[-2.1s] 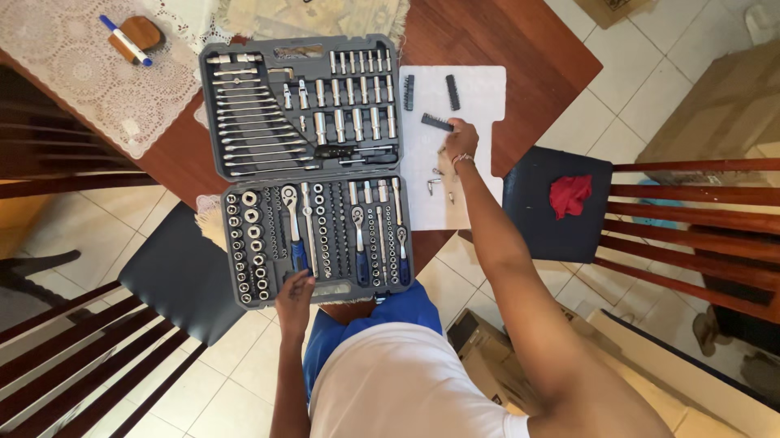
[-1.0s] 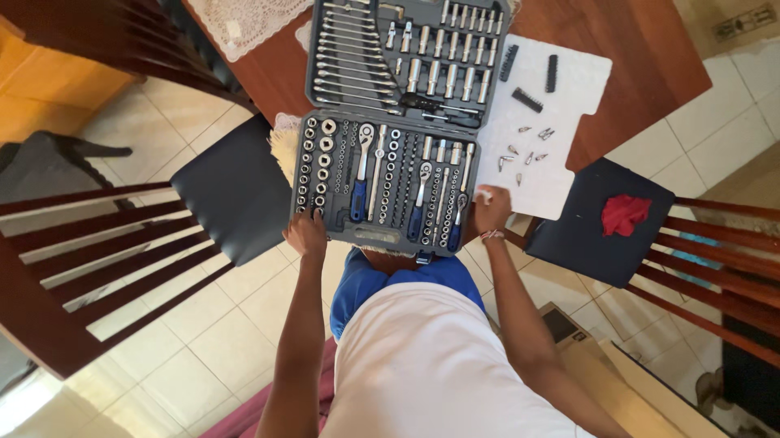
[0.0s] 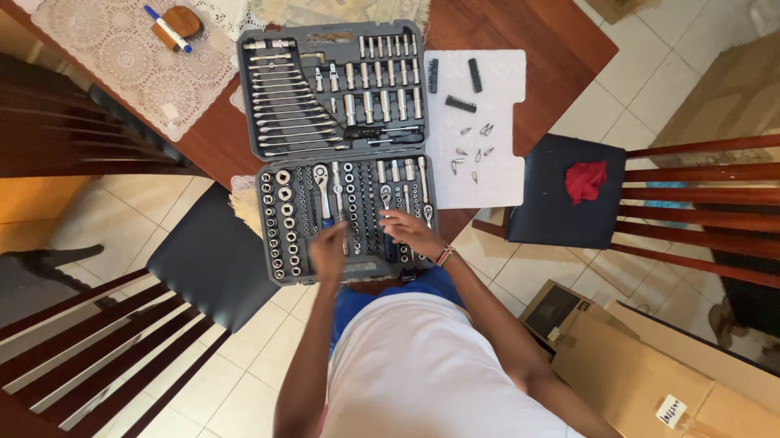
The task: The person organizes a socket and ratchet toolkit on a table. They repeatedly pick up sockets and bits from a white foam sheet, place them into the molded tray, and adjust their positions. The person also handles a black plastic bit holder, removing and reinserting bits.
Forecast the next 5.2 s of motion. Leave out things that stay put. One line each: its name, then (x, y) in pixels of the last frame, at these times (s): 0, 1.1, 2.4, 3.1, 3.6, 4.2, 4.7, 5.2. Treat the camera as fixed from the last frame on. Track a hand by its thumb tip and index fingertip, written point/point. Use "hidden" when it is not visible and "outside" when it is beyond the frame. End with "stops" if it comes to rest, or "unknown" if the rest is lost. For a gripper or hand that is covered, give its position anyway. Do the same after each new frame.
black plastic bit holder: (345, 226) (444, 122) stops
small chrome bit socket: (453, 168) (463, 161) (306, 194) (302, 184) (304, 183) hidden hidden hidden
left hand: (340, 229)/(343, 224) (372, 210)/(368, 202) (289, 261)/(292, 253) (252, 253)/(256, 246) (256, 250)/(261, 244) (285, 257)/(289, 250) (337, 247)/(338, 239) (343, 250)/(343, 242)
right hand: (392, 227)/(386, 215) (471, 141)/(473, 144) (305, 194)/(309, 192) (304, 186)/(305, 187) (311, 191)/(308, 188) (315, 195)/(310, 186) (457, 154)/(459, 148) (459, 147)/(459, 142)

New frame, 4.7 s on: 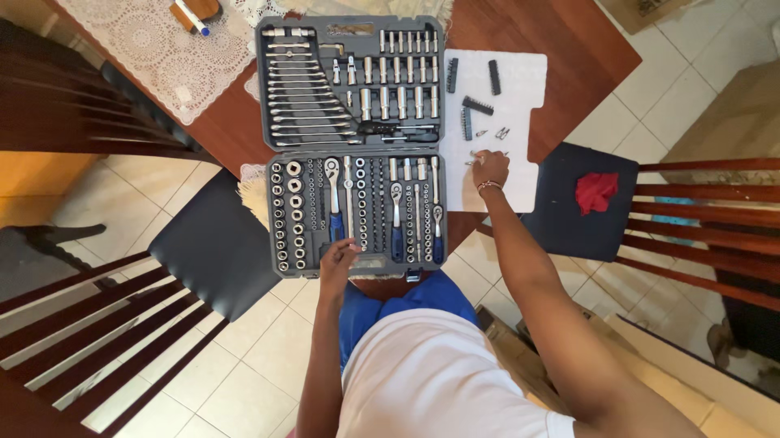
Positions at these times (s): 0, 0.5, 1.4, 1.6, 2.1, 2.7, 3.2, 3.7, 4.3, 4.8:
small chrome bit socket: (474, 155) (477, 150) (360, 247) (353, 245) (310, 216) (300, 195) (300, 186) (300, 186) hidden hidden
left hand: (353, 250)/(354, 242) (359, 253)/(359, 245) (358, 253)/(353, 249) (351, 252)/(348, 247) (312, 218)/(310, 217) (310, 203)/(310, 208) (307, 198)/(308, 196) (307, 197)/(309, 198) (315, 198)/(316, 189) (322, 234)/(322, 226)
right hand: (476, 162)/(478, 156) (479, 155)/(479, 150) (370, 241)/(367, 238) (364, 241)/(362, 239) (384, 250)/(378, 242) (414, 244)/(408, 236) (383, 237)/(376, 230) (395, 225)/(388, 220) (473, 175)/(474, 161) (476, 171)/(477, 169)

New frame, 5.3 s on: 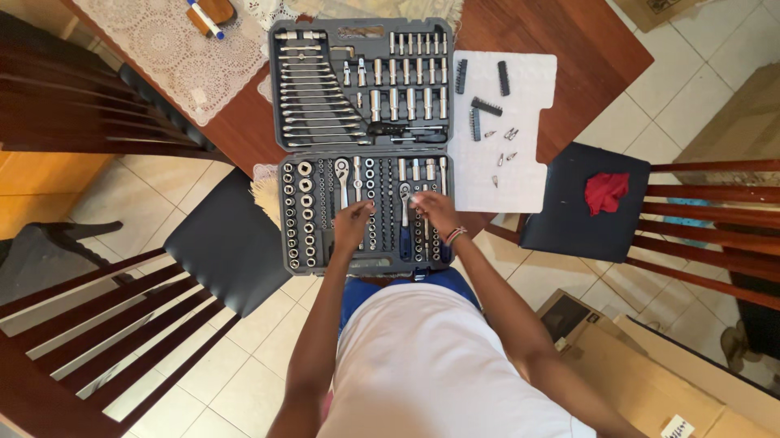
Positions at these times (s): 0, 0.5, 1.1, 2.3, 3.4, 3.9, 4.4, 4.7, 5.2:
small chrome bit socket: (413, 204) (382, 214) (323, 189) (301, 166) hidden hidden hidden hidden hidden
small chrome bit socket: (495, 181) (495, 181) (495, 181) (495, 181) (412, 249) (415, 282) (408, 293) (407, 298) (411, 302)
left hand: (370, 206)/(369, 202) (376, 217)/(377, 210) (325, 189)/(319, 189) (313, 179)/(306, 178) (424, 280)/(419, 268) (423, 326)/(431, 317) (409, 338)/(411, 321) (403, 346)/(399, 328) (408, 363)/(395, 350)
right hand: (419, 198)/(415, 199) (389, 210)/(383, 213) (379, 214)/(376, 203) (464, 189)/(470, 185) (430, 264)/(418, 260) (439, 320)/(425, 325) (419, 342)/(418, 340) (418, 350)/(413, 335) (422, 336)/(413, 335)

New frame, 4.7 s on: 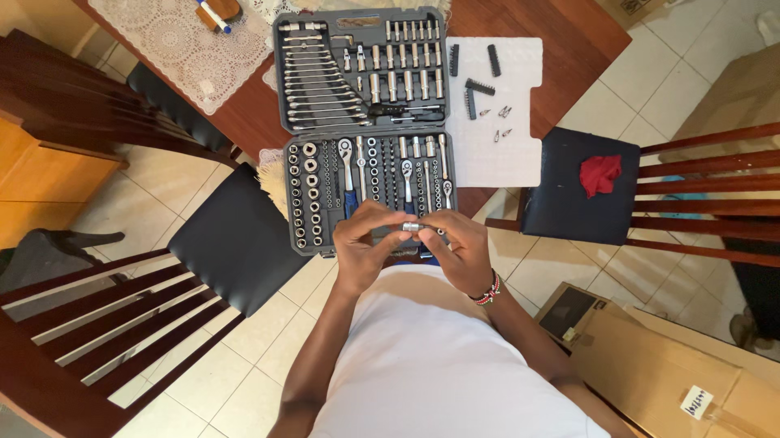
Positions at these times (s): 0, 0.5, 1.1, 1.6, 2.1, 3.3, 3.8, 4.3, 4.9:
small chrome bit socket: (412, 226) (414, 231) (405, 226) (396, 219) (322, 179) (314, 159) (316, 151) hidden hidden
left hand: (410, 234)/(405, 213) (416, 244)/(403, 229) (409, 236)/(401, 221) (391, 220)/(393, 212) (325, 179)/(323, 176) (325, 172)/(326, 171) (328, 168)/(329, 168) (370, 177)/(367, 176) (405, 195)/(403, 190)
right hand: (425, 233)/(419, 226) (428, 224)/(419, 234) (410, 224)/(414, 221) (401, 230)/(395, 223) (442, 190)/(439, 188) (443, 180)/(440, 179) (443, 181)/(440, 180) (477, 156)/(478, 155) (498, 137)/(502, 132)

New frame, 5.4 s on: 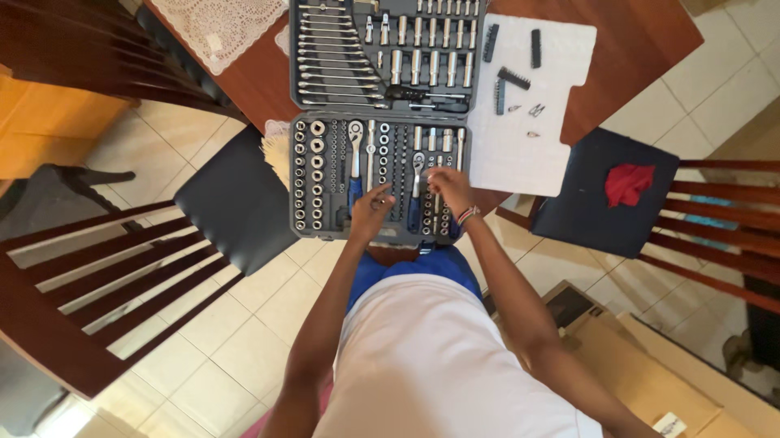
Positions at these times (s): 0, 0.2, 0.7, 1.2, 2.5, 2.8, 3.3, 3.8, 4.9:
small chrome bit socket: (425, 174) (390, 207) (356, 224) (314, 181) (316, 164) hidden hidden hidden hidden
small chrome bit socket: (533, 134) (533, 134) (533, 134) (533, 134) (533, 134) (533, 134) (533, 134) (529, 137) (363, 218)
left hand: (394, 199)/(389, 185) (384, 212)/(383, 204) (354, 225)/(356, 221) (320, 182)/(316, 179) (324, 172)/(329, 172) (342, 189)/(339, 184) (388, 217)/(387, 210) (387, 217)/(386, 211) (360, 224)/(358, 215)
right hand: (434, 177)/(428, 175) (399, 207)/(395, 205) (366, 222)/(364, 223) (366, 225)/(363, 225) (380, 220)/(376, 217) (421, 199)/(419, 197) (517, 148)/(529, 125) (525, 142)/(530, 136) (374, 213)/(370, 214)

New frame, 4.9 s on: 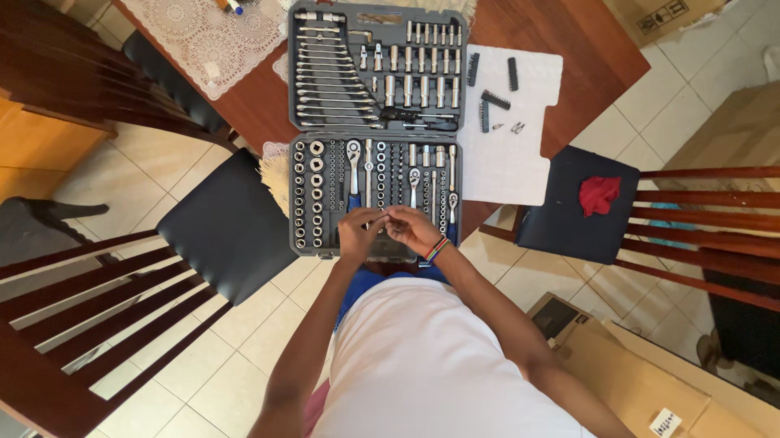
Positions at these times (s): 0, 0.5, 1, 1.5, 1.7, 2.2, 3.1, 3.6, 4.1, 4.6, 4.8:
small chrome bit socket: (385, 215) (371, 230) (336, 188) (328, 183) (328, 182) (330, 180) hidden hidden hidden hidden hidden
small chrome bit socket: (514, 125) (514, 125) (514, 125) (514, 125) (514, 125) (514, 125) (514, 125) (516, 122) (523, 132) (413, 211) (396, 221)
left hand: (386, 219)/(383, 210) (371, 231)/(370, 226) (337, 187)/(335, 186) (334, 185)/(336, 186) (334, 186)/(335, 191) (336, 186)/(338, 188) (378, 187)/(375, 182) (402, 199)/(399, 194) (404, 198)/(404, 191) (403, 210)/(399, 200) (390, 219)/(389, 212)
right hand: (395, 211)/(390, 213) (378, 228)/(376, 231) (387, 220)/(380, 217) (395, 215)/(389, 213) (397, 214)/(391, 211) (404, 210)/(398, 207) (510, 131)/(514, 129) (521, 123)/(526, 129) (526, 128)/(526, 138) (418, 212)/(417, 213) (402, 224)/(402, 225)

